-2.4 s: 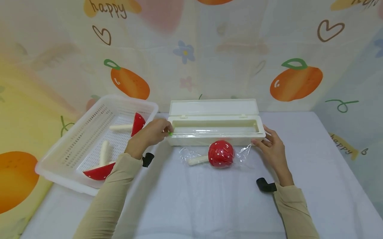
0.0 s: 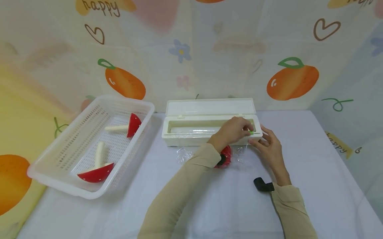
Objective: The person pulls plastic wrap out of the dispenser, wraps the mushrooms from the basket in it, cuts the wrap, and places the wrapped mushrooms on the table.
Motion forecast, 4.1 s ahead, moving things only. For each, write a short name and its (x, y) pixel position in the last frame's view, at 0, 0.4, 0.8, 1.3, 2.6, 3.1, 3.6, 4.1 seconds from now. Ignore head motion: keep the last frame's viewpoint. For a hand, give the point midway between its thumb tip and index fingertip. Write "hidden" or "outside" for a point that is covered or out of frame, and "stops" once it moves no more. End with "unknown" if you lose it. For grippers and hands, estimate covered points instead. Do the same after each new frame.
red toy mushroom in plastic wrap: (225, 157) (225, 157) (225, 157) (225, 157) (225, 157) (214, 160) stops
left hand: (247, 133) (254, 134) (242, 133) (208, 132) (193, 146) (201, 166) (199, 160) (199, 161)
right hand: (251, 133) (252, 134) (250, 133) (247, 136) (231, 153) (227, 162) (230, 153) (228, 152)

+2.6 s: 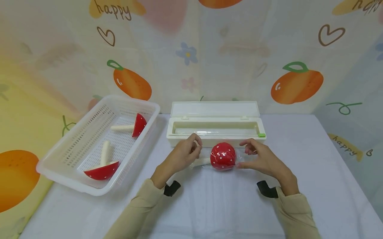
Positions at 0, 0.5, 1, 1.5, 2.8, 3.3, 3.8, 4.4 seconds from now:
red toy mushroom in plastic wrap: (221, 157) (222, 158) (222, 157) (221, 159) (227, 166) (230, 165) (252, 163) (288, 150)
left hand: (198, 147) (205, 166) (204, 160) (203, 162) (205, 165) (200, 169) (202, 162) (187, 139)
right hand: (235, 155) (231, 163) (234, 155) (232, 153) (230, 161) (233, 160) (255, 159) (294, 144)

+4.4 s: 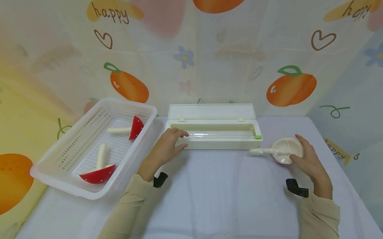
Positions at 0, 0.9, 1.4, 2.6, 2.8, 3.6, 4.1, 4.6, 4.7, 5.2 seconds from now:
red toy mushroom in plastic wrap: (283, 151) (274, 156) stops
left hand: (184, 141) (179, 137) (179, 135) (179, 134) (179, 133) (176, 130) (174, 128) (172, 127) (171, 127) (168, 130)
right hand: (289, 145) (262, 135) (241, 135) (241, 134) (241, 133) (246, 130) (248, 129) (252, 129) (253, 129) (258, 132)

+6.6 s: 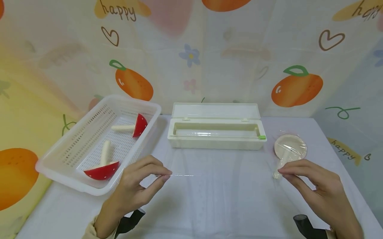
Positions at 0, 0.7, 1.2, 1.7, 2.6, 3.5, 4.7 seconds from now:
sheet of clear plastic wrap: (220, 159) (219, 172) (216, 173) (214, 176) (215, 178) (213, 182) (213, 182)
left hand: (166, 176) (169, 201) (172, 208) (174, 212) (172, 214) (149, 188) (113, 169)
right hand: (277, 176) (266, 200) (254, 205) (246, 213) (247, 212) (251, 212) (251, 213)

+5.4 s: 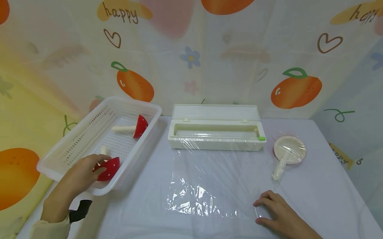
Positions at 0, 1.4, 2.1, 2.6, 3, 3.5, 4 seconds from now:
red toy mushroom with white stem: (108, 167) (129, 153) (167, 162) (189, 166) (204, 166) (218, 167) (224, 168)
left hand: (107, 167) (124, 156) (161, 162) (185, 161) (200, 159) (214, 159) (222, 166)

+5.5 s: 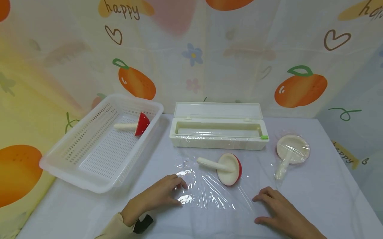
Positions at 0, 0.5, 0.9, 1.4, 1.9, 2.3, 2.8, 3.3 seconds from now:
red toy mushroom with white stem: (226, 168) (226, 168) (226, 168) (226, 168) (226, 163) (226, 159) (227, 156) (228, 156)
sheet of clear plastic wrap: (214, 183) (214, 183) (214, 180) (213, 179) (211, 171) (209, 163) (207, 160) (208, 159)
left hand: (180, 197) (174, 201) (176, 194) (177, 195) (178, 178) (179, 166) (182, 153) (187, 146)
right hand: (249, 210) (252, 213) (252, 211) (257, 200) (261, 186) (261, 174) (260, 158) (256, 149)

